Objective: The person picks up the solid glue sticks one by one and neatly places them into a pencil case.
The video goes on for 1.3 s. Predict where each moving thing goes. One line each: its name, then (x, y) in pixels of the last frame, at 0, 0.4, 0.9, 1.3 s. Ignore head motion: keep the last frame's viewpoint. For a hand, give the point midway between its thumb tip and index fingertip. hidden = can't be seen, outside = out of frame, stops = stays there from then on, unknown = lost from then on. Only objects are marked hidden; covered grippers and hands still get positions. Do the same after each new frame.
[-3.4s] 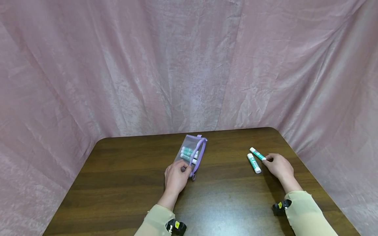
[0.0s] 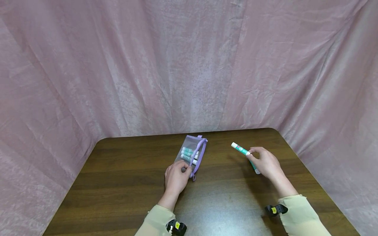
white and green glue stick: (241, 149) (236, 151) (230, 151) (226, 152)
right hand: (245, 153) (240, 155) (234, 156) (230, 157)

